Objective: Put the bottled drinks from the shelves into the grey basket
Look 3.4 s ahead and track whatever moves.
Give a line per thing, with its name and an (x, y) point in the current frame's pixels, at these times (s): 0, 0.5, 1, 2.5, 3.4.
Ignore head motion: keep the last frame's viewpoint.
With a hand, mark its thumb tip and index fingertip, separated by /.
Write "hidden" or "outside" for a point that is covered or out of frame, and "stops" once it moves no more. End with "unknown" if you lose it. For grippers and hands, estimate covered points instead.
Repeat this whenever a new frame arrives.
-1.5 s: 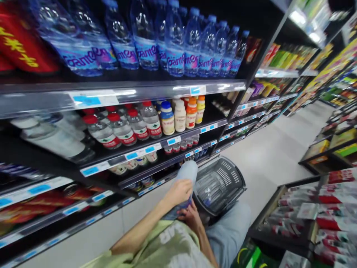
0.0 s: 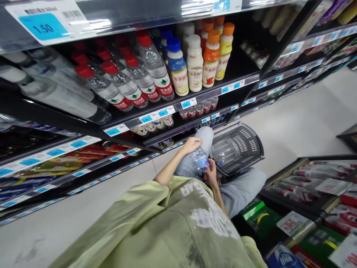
blue-capped clear water bottle: (200, 158) (204, 158) (202, 159) (214, 162) (224, 154)
left hand: (202, 142)/(197, 146) (203, 141)/(199, 146) (202, 142)/(197, 147) (216, 163)/(212, 163) (216, 130)/(215, 132)
right hand: (203, 167)/(207, 160) (211, 162)/(203, 165) (211, 162)/(205, 163) (205, 169)/(209, 162) (226, 151)/(227, 151)

